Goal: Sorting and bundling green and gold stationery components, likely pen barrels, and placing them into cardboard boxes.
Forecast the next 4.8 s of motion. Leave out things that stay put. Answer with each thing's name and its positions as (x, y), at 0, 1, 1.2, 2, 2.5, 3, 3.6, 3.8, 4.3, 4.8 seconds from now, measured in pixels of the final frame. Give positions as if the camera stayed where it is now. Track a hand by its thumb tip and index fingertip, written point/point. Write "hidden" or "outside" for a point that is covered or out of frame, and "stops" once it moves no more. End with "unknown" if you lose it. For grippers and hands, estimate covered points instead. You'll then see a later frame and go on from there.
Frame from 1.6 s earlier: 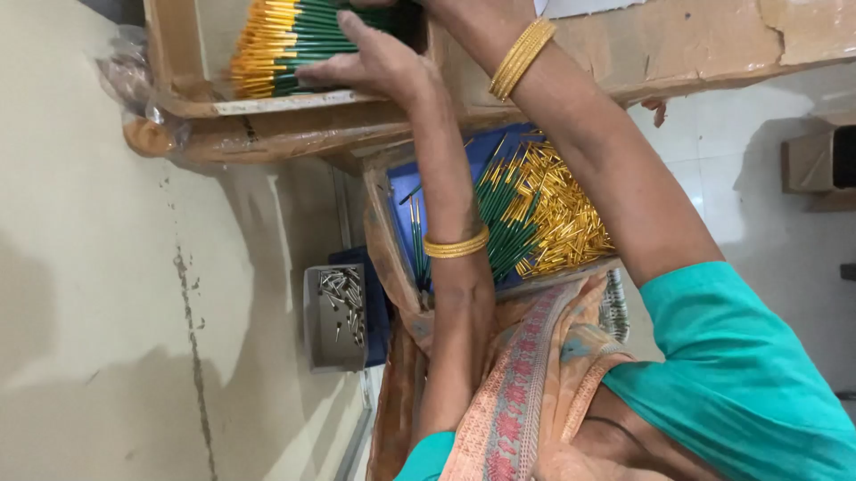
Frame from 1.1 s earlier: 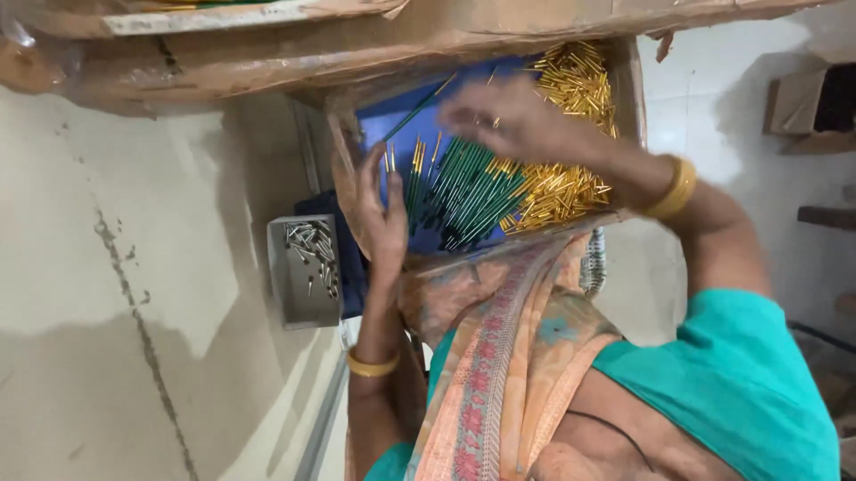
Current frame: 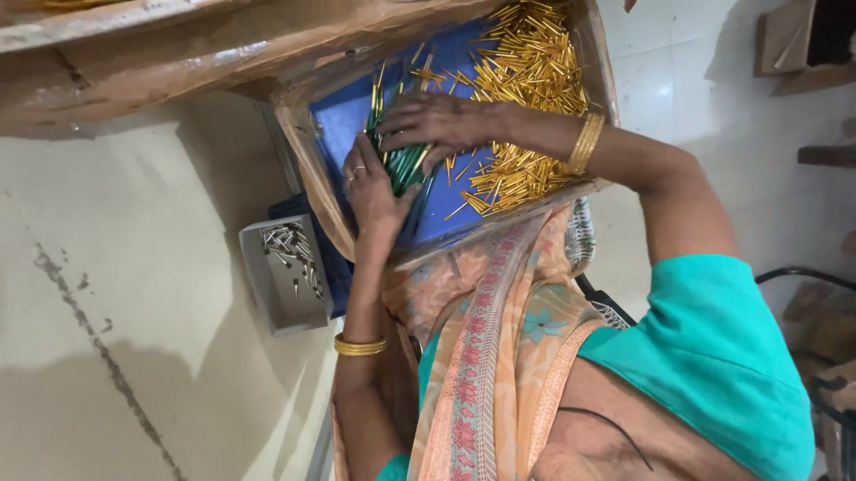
bundle of green sticks with gold tips: (401, 144) (403, 160) (406, 156) (472, 236) (458, 218) (471, 212) (483, 204) (538, 148) outside outside
left hand: (421, 188)/(359, 135) (415, 195)/(382, 166) (410, 188)/(386, 160) (486, 229)/(483, 200) (471, 236)/(463, 220) (473, 239)/(474, 223) (502, 219)/(475, 186) (524, 238)/(478, 163) (386, 122)/(398, 96) outside
right hand: (427, 179)/(381, 145) (422, 85)/(406, 84) (440, 75)/(421, 82) (435, 177)/(424, 184) (479, 218)/(476, 204) (480, 224)/(483, 205) (479, 249)/(476, 208) (496, 205)/(493, 150) outside outside

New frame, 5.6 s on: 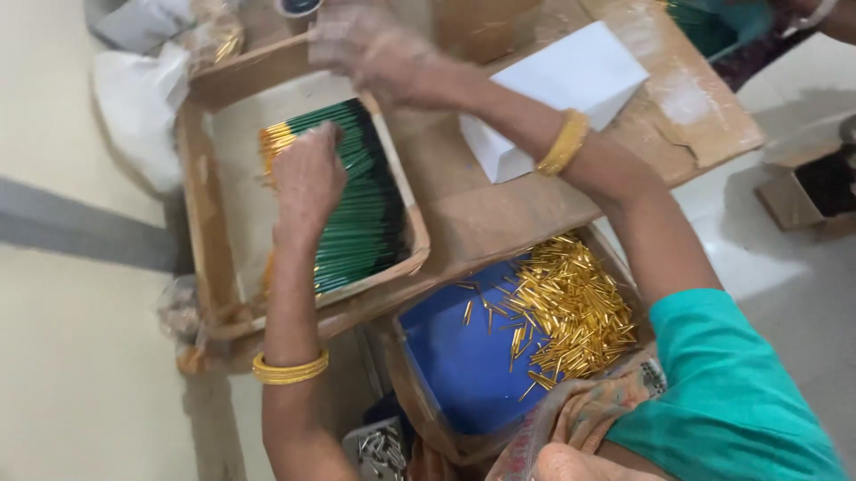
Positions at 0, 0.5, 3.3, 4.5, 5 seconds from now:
bundle of green sticks with bare white tips: hidden hidden hidden (472, 215) (484, 236)
left hand: (327, 146)/(336, 134) outside (515, 144)/(405, 83) (494, 230)/(455, 202) (476, 325)/(469, 307)
right hand: (368, 83)/(341, 56) (561, 22)/(552, 17) unknown

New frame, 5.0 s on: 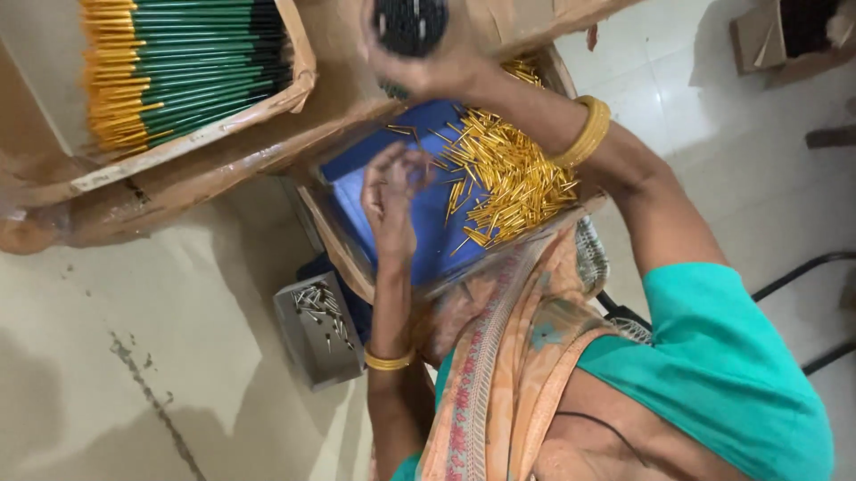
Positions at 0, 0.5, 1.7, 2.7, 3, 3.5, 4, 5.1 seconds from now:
bundle of green sticks with bare white tips: (407, 37) (457, 242) (443, 206) (465, 204) (461, 205) (460, 205) (442, 215) (444, 221)
left hand: (398, 170)/(392, 150) (438, 240)/(455, 231) (462, 226)/(451, 204) (468, 212)/(462, 195) (466, 214)/(458, 199) (465, 216)/(460, 203) (452, 209)/(444, 198) (453, 213)/(449, 203)
right hand: (372, 72)/(371, 55) (439, 272)/(424, 258) (446, 220)/(438, 199) (471, 200)/(475, 195) (465, 204)/(467, 196) (467, 204)/(466, 196) (479, 222)/(463, 209) (479, 241)/(463, 222)

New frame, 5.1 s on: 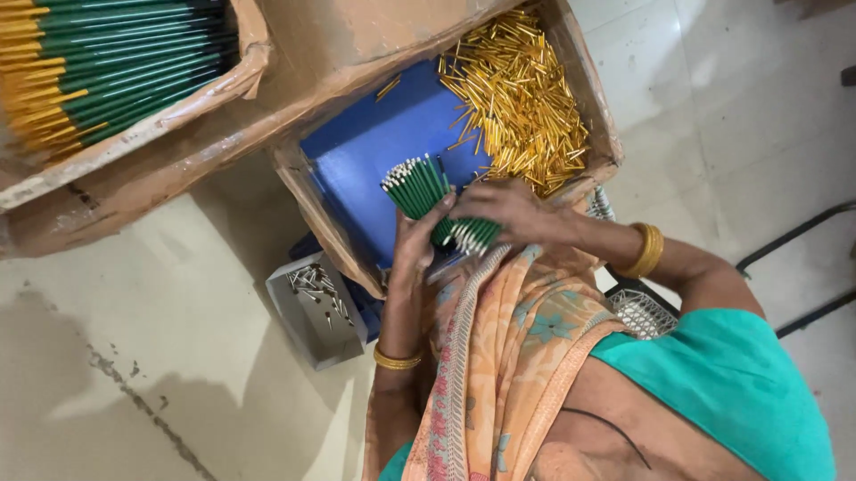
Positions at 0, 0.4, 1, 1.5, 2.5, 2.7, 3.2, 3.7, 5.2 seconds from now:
bundle of green sticks with bare white tips: (439, 207) (444, 195) (440, 196) (436, 195) (440, 184) (472, 165) (454, 209) (457, 114) (353, 23)
left hand: (448, 199)/(443, 187) (448, 211)/(440, 188) (446, 217)/(439, 197) (434, 208)/(437, 198) (429, 195)/(435, 175) (431, 196)/(438, 170) (430, 206)/(444, 180) (393, 109)/(440, 68) outside
right hand: (477, 228)/(459, 209) (454, 192)/(450, 184) (448, 203)/(446, 188) (452, 212)/(445, 190) (443, 217)/(443, 163) (456, 202)/(448, 162) (463, 213)/(432, 192) (445, 146)/(463, 66) (391, 103)/outside

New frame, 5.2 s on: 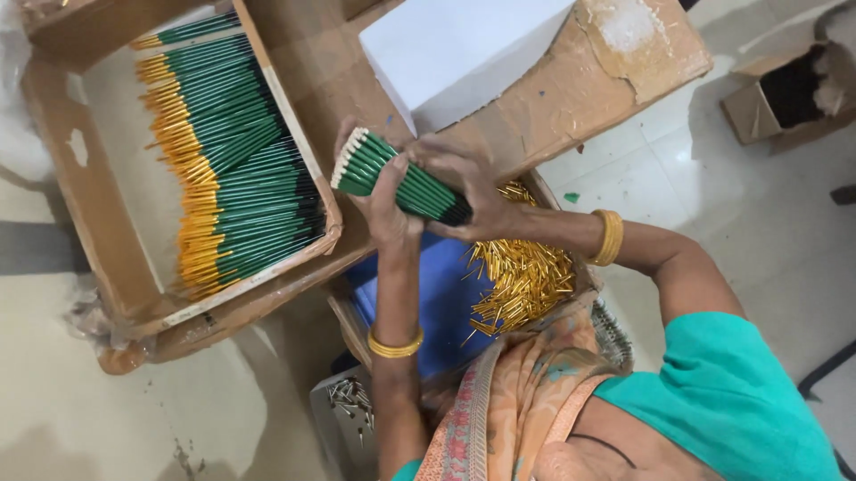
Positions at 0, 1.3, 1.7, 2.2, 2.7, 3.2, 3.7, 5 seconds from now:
bundle of green sticks with bare white tips: (401, 180) (413, 148) (418, 158) (425, 155) (444, 159) (636, 70) (605, 71) (536, 21)
white cardboard box: (461, 53) (461, 53) (461, 53) (461, 53) (461, 53) (461, 53) (491, 6) (260, 53)
left hand: (405, 158)/(350, 118) (448, 170)/(413, 141) (453, 161)/(410, 130) (448, 164)/(414, 136) (366, 180)/(358, 148) (459, 129)/(364, 55) (455, 136)/(377, 61) (277, 208)/(252, 167)
right hand: (424, 225)/(424, 163) (385, 174)/(389, 154) (411, 132)/(388, 150) (399, 179)/(403, 150) (397, 165)/(411, 154) (606, 55)/(614, 55) (574, 55)/(595, 45) (501, 10)/outside

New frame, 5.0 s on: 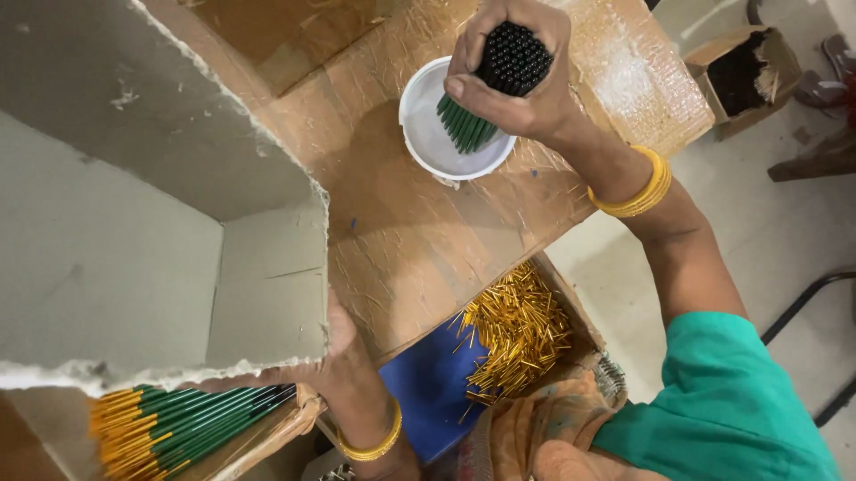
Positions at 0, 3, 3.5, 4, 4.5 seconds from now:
bundle of green sticks with bare white tips: (492, 88) hidden outside (642, 86) (594, 215)
white cardboard box: (154, 220) (428, 47) stops
left hand: (232, 381)/(189, 311) (605, 159)/(627, 81) (591, 159)/(607, 83) (577, 131)/(571, 102) (576, 241)/(607, 239)

